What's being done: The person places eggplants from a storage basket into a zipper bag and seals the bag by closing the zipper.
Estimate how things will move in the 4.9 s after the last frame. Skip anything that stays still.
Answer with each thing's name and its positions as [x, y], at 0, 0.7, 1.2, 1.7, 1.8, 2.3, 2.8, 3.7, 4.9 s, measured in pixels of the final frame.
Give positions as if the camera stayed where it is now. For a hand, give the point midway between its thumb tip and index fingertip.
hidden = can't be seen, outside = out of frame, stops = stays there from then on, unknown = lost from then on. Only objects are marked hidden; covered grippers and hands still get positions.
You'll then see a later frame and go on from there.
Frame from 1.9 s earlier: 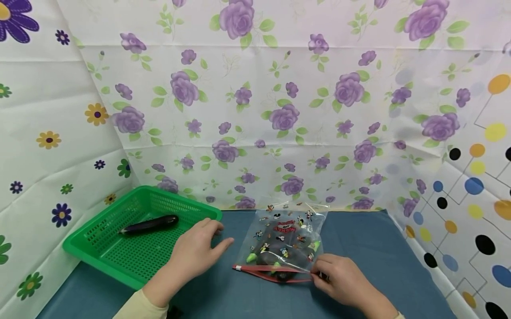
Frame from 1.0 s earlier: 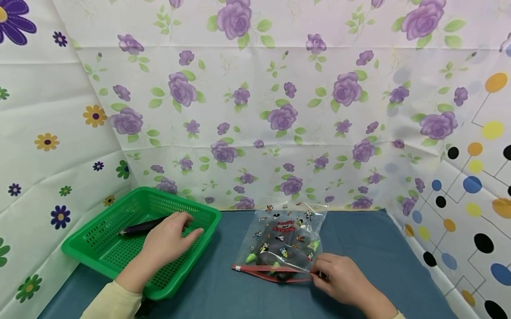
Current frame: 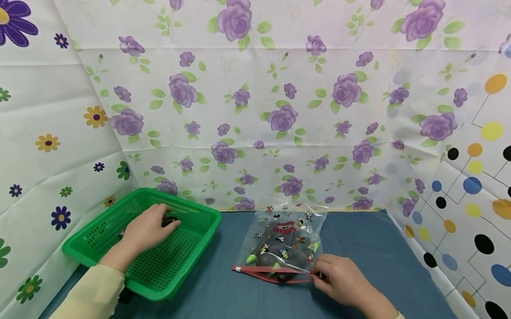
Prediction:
dark purple eggplant: [167, 221] [167, 221] [156, 226] [156, 226] [156, 227] [157, 230] [159, 235] [160, 234] [165, 224]
left hand: [176, 216] [166, 220] [156, 225] [157, 230] [158, 231] [156, 233] [158, 236] [159, 232] [168, 226]

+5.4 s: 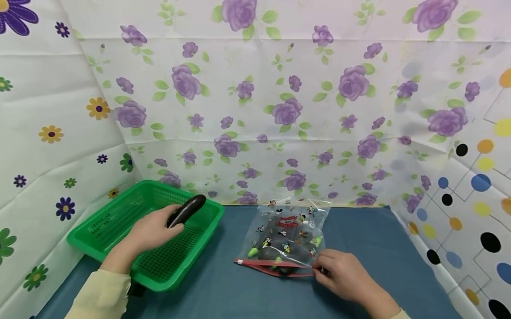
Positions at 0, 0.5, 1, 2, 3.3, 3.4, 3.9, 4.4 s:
dark purple eggplant: [184, 213] [194, 215] [209, 219] [228, 232] [248, 251] [248, 252] [252, 255] [258, 262]
left hand: [183, 215] [194, 216] [208, 219] [226, 230] [245, 251] [245, 252] [249, 255] [254, 263]

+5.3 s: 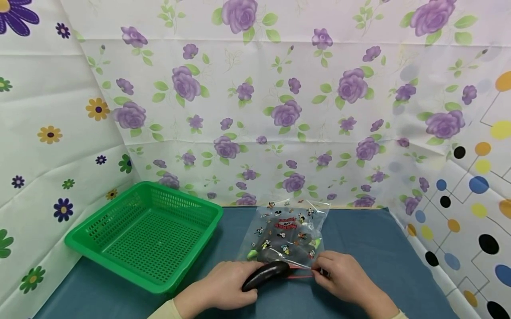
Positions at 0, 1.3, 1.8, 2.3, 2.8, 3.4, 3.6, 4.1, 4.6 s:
dark purple eggplant: [263, 275] [272, 278] [277, 277] [279, 277] [280, 278] [282, 277] [283, 276] [285, 274] [286, 273]
left hand: [260, 276] [268, 282] [273, 280] [275, 281] [277, 280] [276, 277] [273, 276] [276, 281] [275, 286]

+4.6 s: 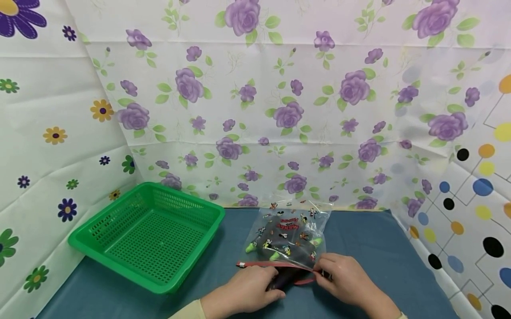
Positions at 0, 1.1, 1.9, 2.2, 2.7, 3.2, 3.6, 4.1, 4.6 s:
dark purple eggplant: [288, 274] [291, 271] [295, 270] [296, 269] [298, 267] [300, 265] [302, 262] [306, 259] [307, 255]

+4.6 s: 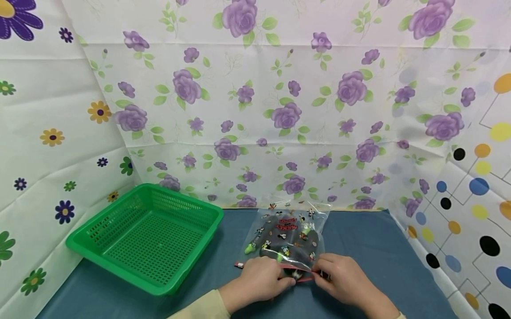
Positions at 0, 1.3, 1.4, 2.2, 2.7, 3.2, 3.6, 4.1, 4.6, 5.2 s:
left hand: [281, 285] [282, 279] [282, 279] [272, 282] [259, 276] [245, 270] [241, 268] [248, 271] stops
right hand: [308, 271] [308, 272] [308, 272] [308, 271] [308, 271] [311, 269] [313, 266] [318, 263] stops

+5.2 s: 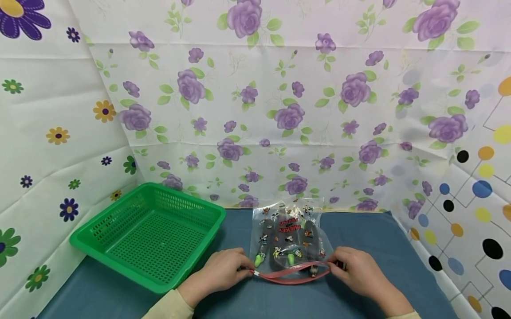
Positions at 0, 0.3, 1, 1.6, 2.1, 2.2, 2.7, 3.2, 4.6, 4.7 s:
left hand: [252, 272] [251, 270] [252, 262] [253, 258] [253, 257] [253, 257] [253, 257] [252, 256] [256, 258] [256, 258]
right hand: [323, 263] [323, 263] [323, 263] [317, 264] [294, 265] [288, 265] [267, 262] [260, 261] stops

